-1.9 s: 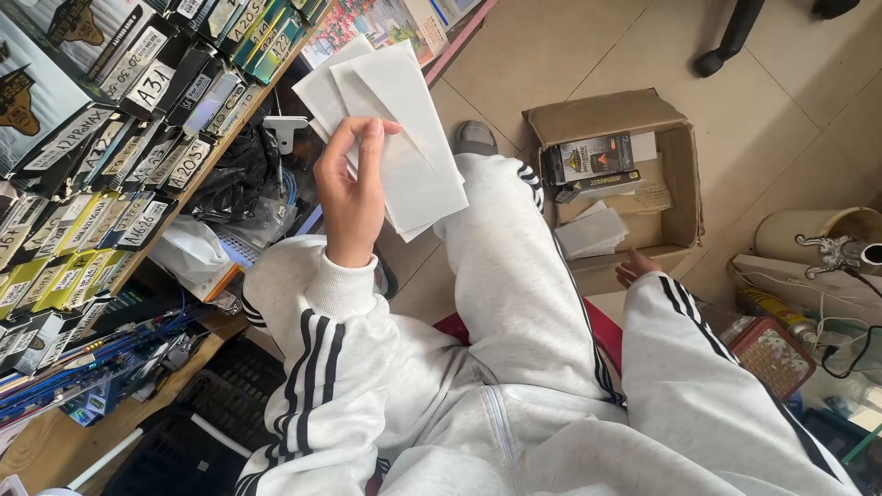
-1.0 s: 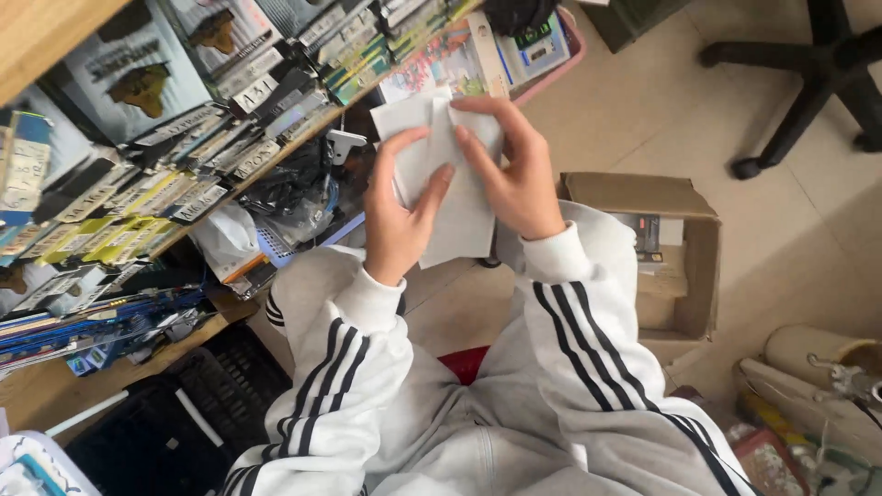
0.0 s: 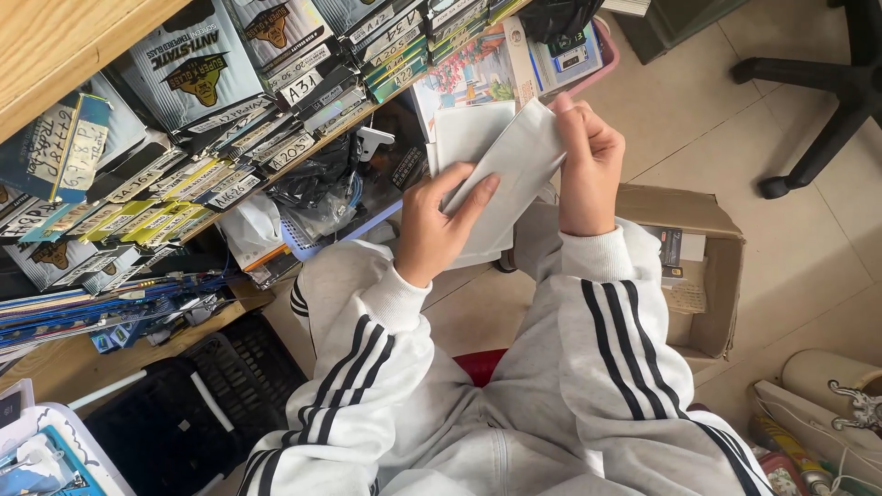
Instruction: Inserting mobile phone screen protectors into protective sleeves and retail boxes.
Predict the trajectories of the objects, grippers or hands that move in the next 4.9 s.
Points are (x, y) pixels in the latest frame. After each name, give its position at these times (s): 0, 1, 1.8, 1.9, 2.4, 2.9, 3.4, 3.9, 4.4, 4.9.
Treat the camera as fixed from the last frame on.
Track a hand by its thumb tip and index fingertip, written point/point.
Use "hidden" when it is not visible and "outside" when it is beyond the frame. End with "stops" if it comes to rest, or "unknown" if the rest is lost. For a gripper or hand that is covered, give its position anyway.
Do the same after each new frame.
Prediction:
stack of white sleeves: (466, 158) (455, 157) (469, 179) (469, 179) (472, 186) (471, 185) (475, 212) (472, 198) (435, 179) (474, 205)
white protective sleeve: (507, 176) (497, 172) (522, 173) (523, 173) (548, 157) (552, 171) (524, 204) (520, 192) (475, 167) (491, 225)
black Super Glass screen protector: hidden hidden hidden hidden hidden (624, 112) (557, 122) (588, 103) (632, 94) (542, 143)
left hand: (503, 182)/(495, 190) (488, 175)/(477, 181) (507, 199)/(484, 198) (508, 201)/(484, 198) (503, 200)/(461, 211) (496, 199)/(461, 216) (509, 205)/(477, 223) (494, 192)/(473, 216) (442, 162)/(437, 191) (483, 183)/(482, 198)
right hand: (564, 100)/(570, 155) (539, 111)/(532, 131) (573, 103)/(571, 129) (576, 100)/(575, 129) (629, 96)/(608, 123) (670, 93)/(642, 103) (595, 98)/(571, 111) (623, 95)/(604, 98) (707, 106)/(680, 100) (597, 98)/(586, 86)

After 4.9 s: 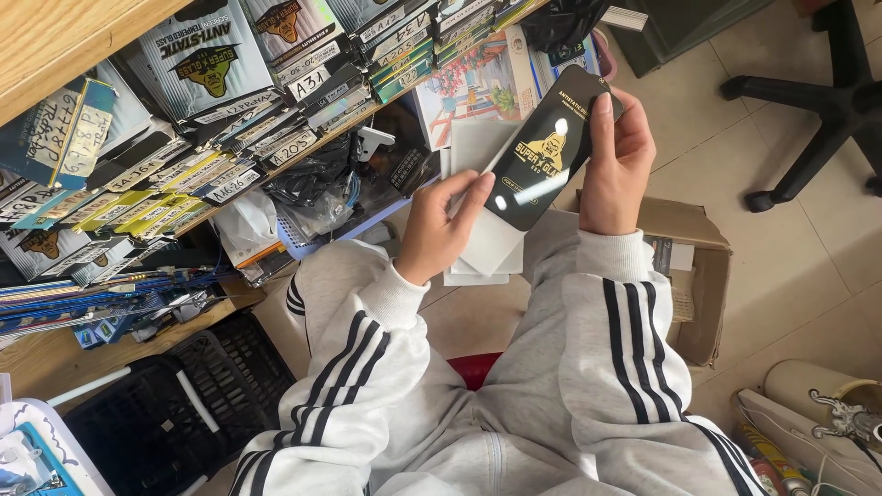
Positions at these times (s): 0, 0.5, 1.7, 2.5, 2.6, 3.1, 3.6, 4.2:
stack of white sleeves: (480, 207) (442, 186) (460, 192) (447, 185) (443, 184) (459, 191) (436, 181) (445, 185)
white protective sleeve: (496, 227) (469, 199) (481, 213) (472, 205) (469, 205) (479, 212) (464, 203) (472, 205)
black Super Glass screen protector: (549, 147) (492, 107) (524, 125) (501, 111) (497, 107) (520, 124) (485, 97) (497, 104)
left hand: (490, 185)/(487, 200) (439, 157)/(457, 167) (468, 171)/(473, 180) (447, 163)/(459, 164) (443, 162)/(456, 160) (464, 170)/(469, 181) (434, 159)/(451, 168) (445, 162)/(458, 169)
right hand: (604, 105)/(592, 93) (480, 180)/(460, 136) (533, 133)/(533, 78) (486, 180)/(466, 136) (485, 190)/(458, 150) (565, 117)/(577, 58) (483, 194)/(454, 188) (558, 122)/(535, 88)

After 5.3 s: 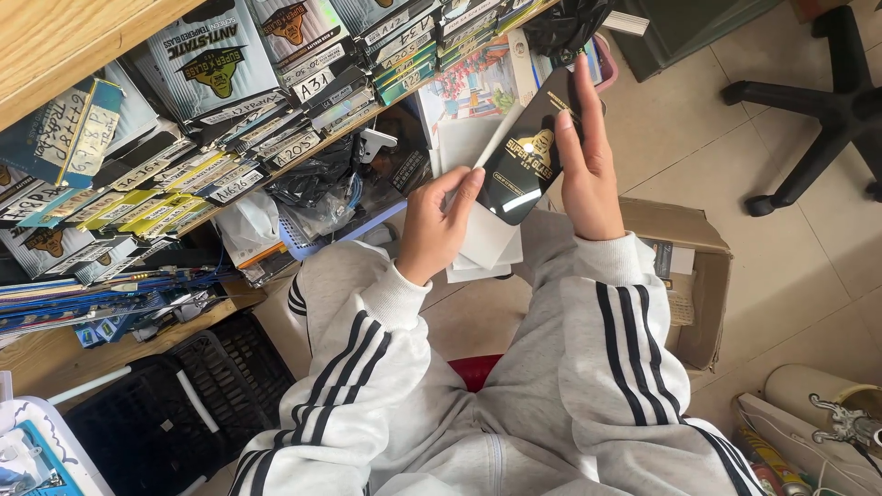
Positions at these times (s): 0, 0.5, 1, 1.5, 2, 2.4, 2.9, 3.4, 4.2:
stack of white sleeves: (475, 204) (453, 190) (458, 190) (463, 193) (446, 185) (472, 197) (440, 182) (455, 188) (459, 188)
white protective sleeve: (489, 231) (475, 211) (479, 214) (482, 218) (470, 207) (487, 227) (467, 204) (479, 214) (485, 243)
black Super Glass screen protector: (532, 147) (505, 119) (516, 122) (524, 128) (498, 110) (534, 137) (490, 98) (513, 116) (507, 152)
left hand: (480, 179)/(479, 196) (454, 164)/(466, 168) (461, 167)/(471, 176) (469, 172)/(472, 186) (444, 161)/(460, 171) (475, 173)/(485, 183) (437, 160)/(454, 167) (459, 167)/(465, 186) (474, 170)/(478, 190)
right hand: (561, 120)/(578, 65) (484, 192)/(460, 155) (510, 159)/(503, 104) (550, 129)/(577, 61) (489, 188)/(465, 146) (565, 118)/(568, 61) (492, 191)/(458, 186) (544, 127)/(609, 57) (523, 139)/(517, 143)

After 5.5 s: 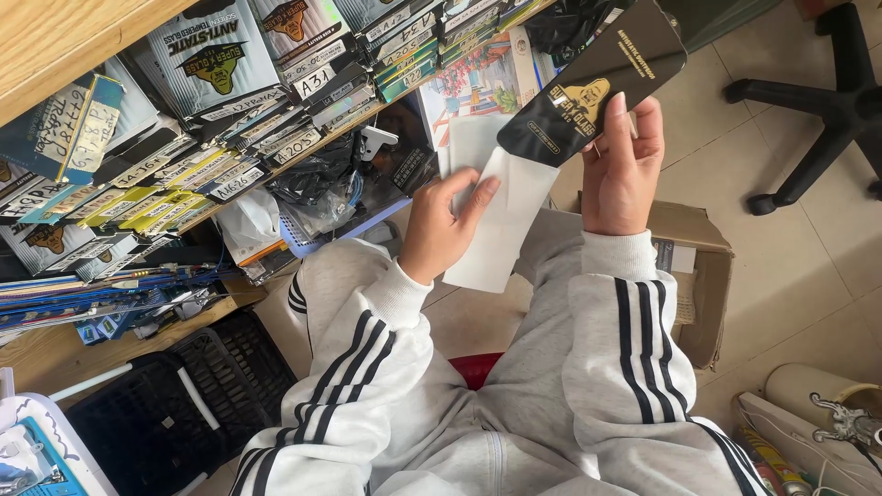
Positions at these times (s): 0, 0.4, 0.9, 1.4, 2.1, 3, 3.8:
black Super Glass screen protector: (593, 85) (591, 86) (593, 90) (597, 87) (576, 101) (534, 120) (510, 140)
left hand: (497, 186)/(479, 198) (492, 183)/(480, 194) (495, 184)/(483, 190) (501, 191)/(487, 192) (497, 186)/(488, 188) (484, 175)/(484, 181) (481, 173)/(481, 179)
right hand: (622, 106)/(620, 101) (619, 106)/(614, 98) (626, 105)/(620, 102) (626, 106)/(619, 100) (604, 110)/(599, 104) (541, 129)/(551, 98) (526, 140)/(521, 123)

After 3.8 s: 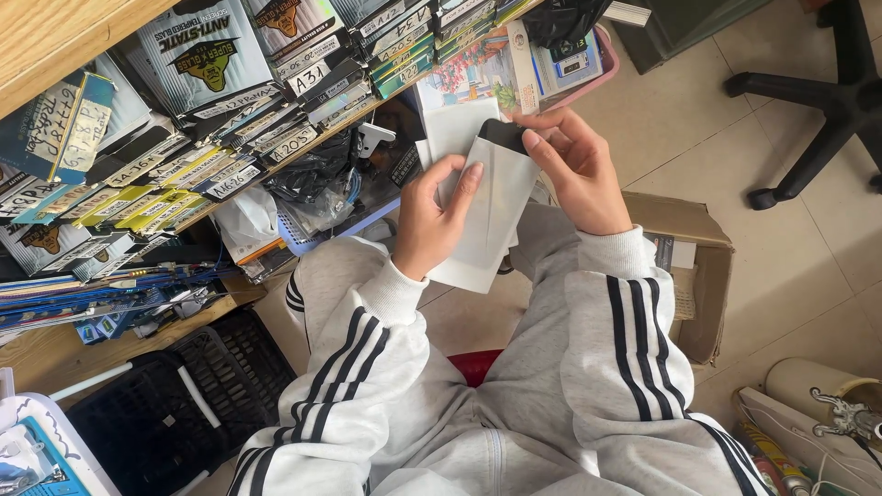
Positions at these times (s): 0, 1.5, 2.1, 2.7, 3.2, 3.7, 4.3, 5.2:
stack of white sleeves: (462, 172) (483, 188) (486, 189) (474, 180) (473, 184) (479, 179) (483, 184) (497, 187)
white protective sleeve: (485, 214) (635, 226) (615, 317) hidden hidden hidden hidden hidden
left hand: (477, 170)/(478, 176) (484, 177)/(499, 179) (487, 179)/(500, 182) (474, 180)/(480, 156) (490, 186)/(469, 129) (487, 176)/(464, 127) (496, 185)/(482, 131) (503, 194)/(490, 139)
right hand: (522, 135)/(517, 119) (681, 217)/(673, 202) (652, 344)/(649, 345) (636, 107)/(615, 92) (499, 120)/(498, 107) (527, 114)/(520, 125) (519, 124)/(513, 141) (538, 117)/(529, 136)

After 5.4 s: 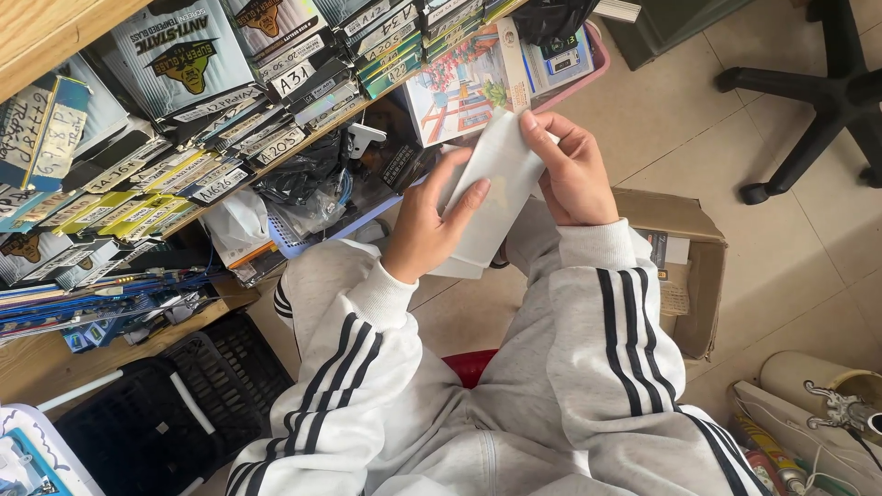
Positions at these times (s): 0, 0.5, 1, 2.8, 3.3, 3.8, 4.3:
stack of white sleeves: (489, 190) (491, 215) (484, 200) (433, 185) (445, 190) (452, 197) (464, 202)
left hand: (489, 189)/(480, 161) (501, 212)/(478, 213) (501, 197)/(472, 206) unknown
right hand: (528, 117)/(519, 136) (517, 121)/(513, 149) (500, 135)/(504, 153) (442, 148)/(448, 143) (460, 148)/(462, 146) (469, 142)/(474, 110) (495, 124)/(491, 144)

